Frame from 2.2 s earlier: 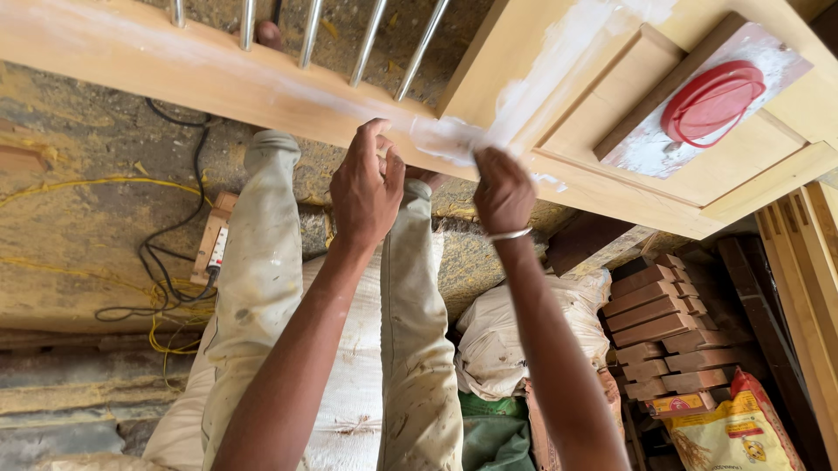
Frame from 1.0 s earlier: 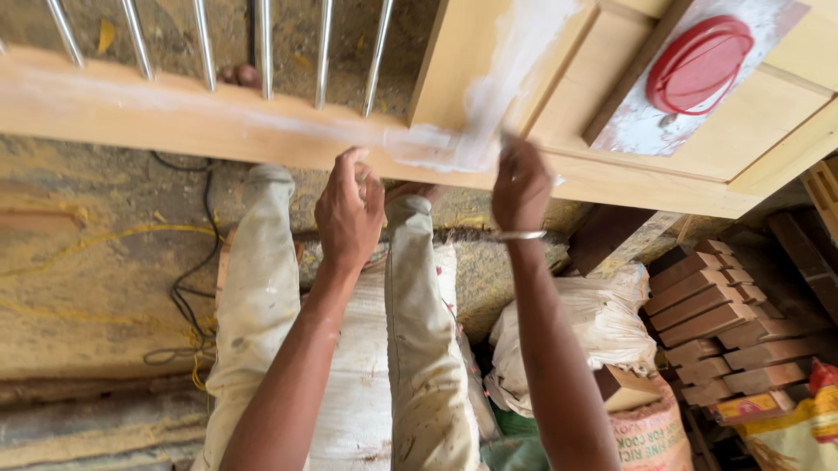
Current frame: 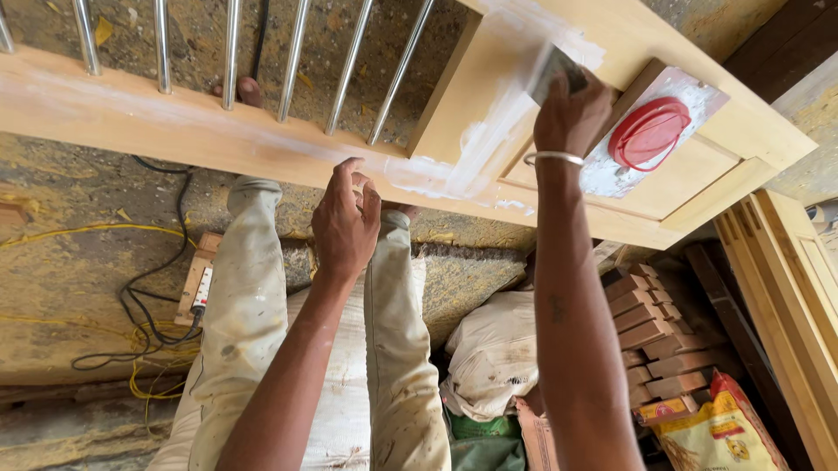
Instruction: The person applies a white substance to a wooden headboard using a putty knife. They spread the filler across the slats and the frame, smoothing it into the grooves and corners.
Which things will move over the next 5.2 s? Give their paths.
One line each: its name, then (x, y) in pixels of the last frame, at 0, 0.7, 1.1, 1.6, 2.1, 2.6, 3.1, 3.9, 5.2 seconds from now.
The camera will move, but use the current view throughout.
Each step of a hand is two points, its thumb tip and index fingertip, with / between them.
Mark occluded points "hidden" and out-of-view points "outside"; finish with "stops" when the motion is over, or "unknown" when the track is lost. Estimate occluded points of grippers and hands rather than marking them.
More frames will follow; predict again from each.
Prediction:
metal putty knife: (554, 73) (534, 86) (517, 101) (488, 191) (489, 101) (463, 162) (462, 169) (522, 210) (596, 191)
left hand: (374, 185)/(358, 163) (371, 186)/(359, 163) (374, 187)/(364, 163) (377, 190)/(368, 165) (379, 194)/(372, 171) (386, 192)/(380, 167) (392, 193)/(385, 168) (383, 195)/(382, 162) (453, 71)/(437, 63)
right hand: (560, 76)/(566, 82) (536, 94)/(527, 99) (542, 111)/(512, 100) (488, 195)/(480, 187) (496, 114)/(490, 108) (477, 173)/(463, 160) (479, 179)/(468, 168) (529, 221)/(523, 206) (595, 207)/(593, 191)

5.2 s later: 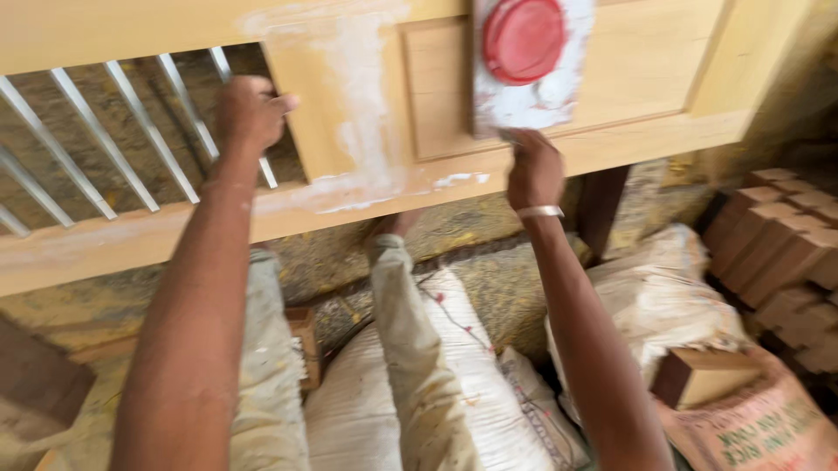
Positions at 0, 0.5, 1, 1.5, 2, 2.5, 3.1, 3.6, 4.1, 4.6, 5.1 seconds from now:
metal putty knife: (507, 135) (351, 188) (312, 194) (353, 189) (404, 170) (444, 163) (307, 186) (374, 167) (367, 188) (436, 170) (442, 191)
left hand: (297, 101)/(283, 102) (301, 92)/(281, 91) (307, 88)/(291, 91) (296, 85)/(283, 93) (284, 78)/(278, 90) (298, 86)/(279, 85) (293, 80)/(283, 83) (290, 79)/(282, 82) (306, 81)/(283, 77) (299, 77)/(284, 73) (301, 79)/(274, 67)
right hand: (516, 152)/(504, 136) (359, 186)/(353, 172) (326, 194)/(317, 177) (367, 195)/(360, 184) (410, 177)/(405, 168) (445, 157)/(442, 160) (330, 193)/(322, 180) (387, 177)/(376, 163) (380, 205)/(373, 186) (448, 176)/(443, 170) (245, 217)/(252, 215)

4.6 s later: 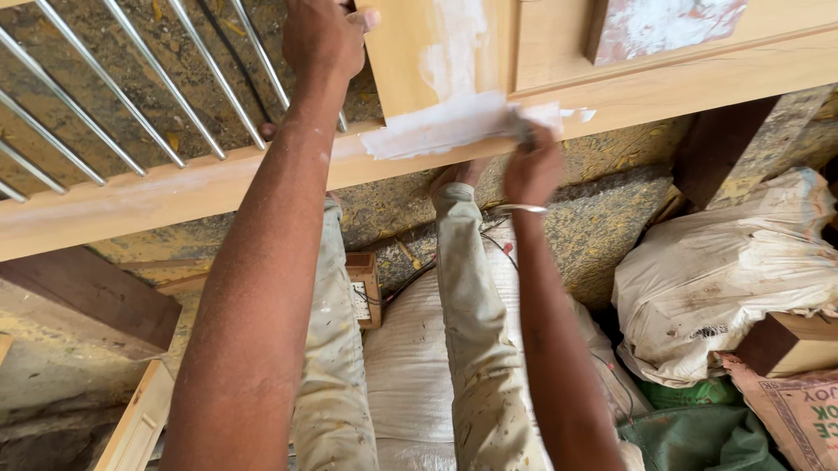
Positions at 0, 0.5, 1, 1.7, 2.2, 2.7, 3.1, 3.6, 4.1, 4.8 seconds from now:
metal putty knife: (517, 126) (523, 151) (529, 177) (640, 113) (668, 137) outside outside outside outside outside
left hand: (367, 16)/(349, 11) (369, 18)/(338, 5) (365, 11)/(356, 11) (360, 4)/outside (439, 5)/(419, 5) (628, 64)/(609, 19) outside outside outside outside
right hand: (531, 133)/(526, 125) (312, 181)/(319, 177) (519, 186)/(519, 180) (637, 123)/(626, 120) (674, 144)/(669, 135) outside outside outside outside outside

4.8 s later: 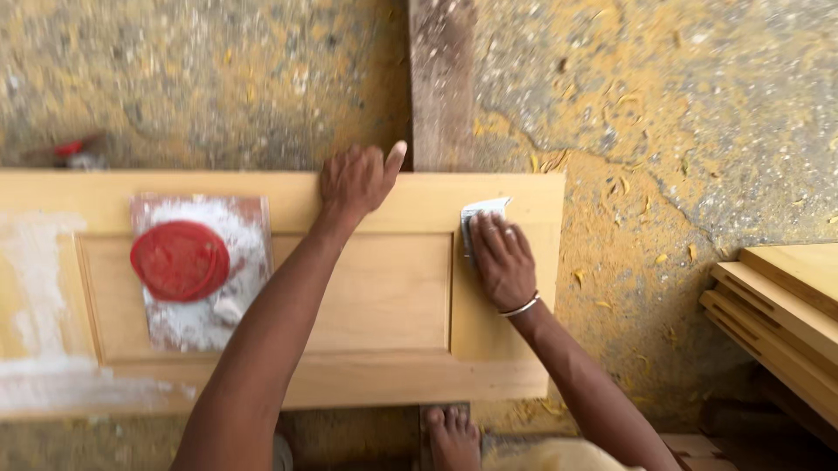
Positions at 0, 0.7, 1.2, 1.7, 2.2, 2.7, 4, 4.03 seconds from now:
metal putty knife: (482, 220) (457, 231) (458, 237) (454, 239) (467, 251) (432, 222) (292, 342) (288, 340)
putty mixing board with red lid: (202, 271) (202, 271) (202, 271) (202, 271) (202, 271) (202, 271) (258, 277) (254, 277)
left hand: (400, 151)/(372, 176) (402, 154)/(382, 180) (401, 156)/(380, 180) (392, 155)/(374, 180) (389, 171)/(375, 186) (421, 203)/(408, 217) (200, 307)/(211, 287) (200, 307)/(210, 284)
right hand: (476, 249)/(477, 221) (475, 231)/(460, 231) (470, 242)/(455, 228) (469, 249)/(454, 230) (488, 264)/(469, 248) (435, 233)/(430, 222) (301, 338)/(277, 330) (300, 341)/(274, 332)

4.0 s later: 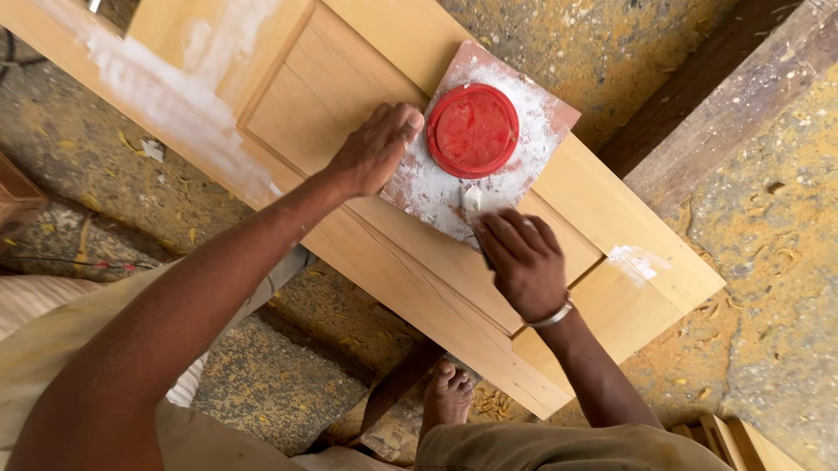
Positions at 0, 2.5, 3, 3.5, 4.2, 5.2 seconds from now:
metal putty knife: (479, 233) (641, 268) (676, 285) (699, 290) (762, 275) (702, 207)
putty mixing board with red lid: (479, 145) (515, 103) stops
right hand: (485, 241)/(476, 217) (650, 265)/(646, 257) (693, 291)/(686, 277) (710, 309)/(704, 288) (752, 287)/(760, 265) (704, 213)/(695, 223)

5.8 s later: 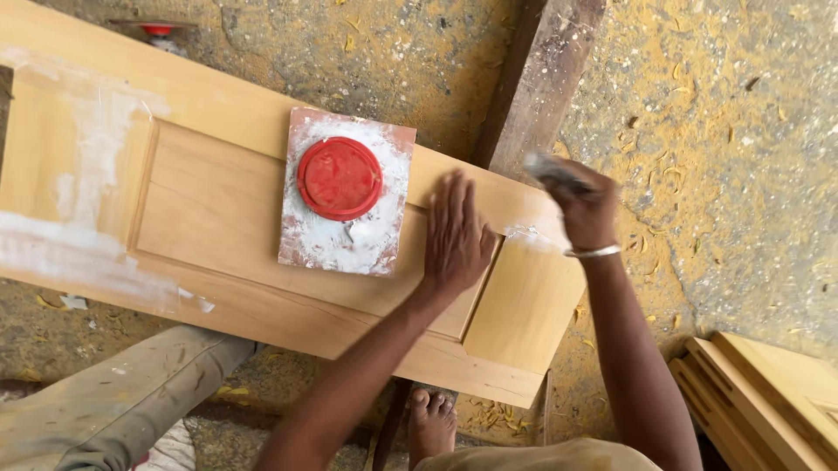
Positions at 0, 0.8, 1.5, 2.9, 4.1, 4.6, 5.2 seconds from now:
metal putty knife: (554, 173) (433, 153) (554, 179) (504, 238) (546, 235) (512, 247) (563, 261)
left hand: (487, 226)/(467, 183) (458, 242)/(441, 201) (454, 242)/(437, 198) (459, 207)/(453, 188) stops
right hand: (546, 182)/(541, 168) (454, 169)/(433, 169) (571, 177)/(543, 179) (517, 235)/(510, 228) (544, 240)/(545, 229) (534, 253)/(520, 246) (585, 268)/(567, 262)

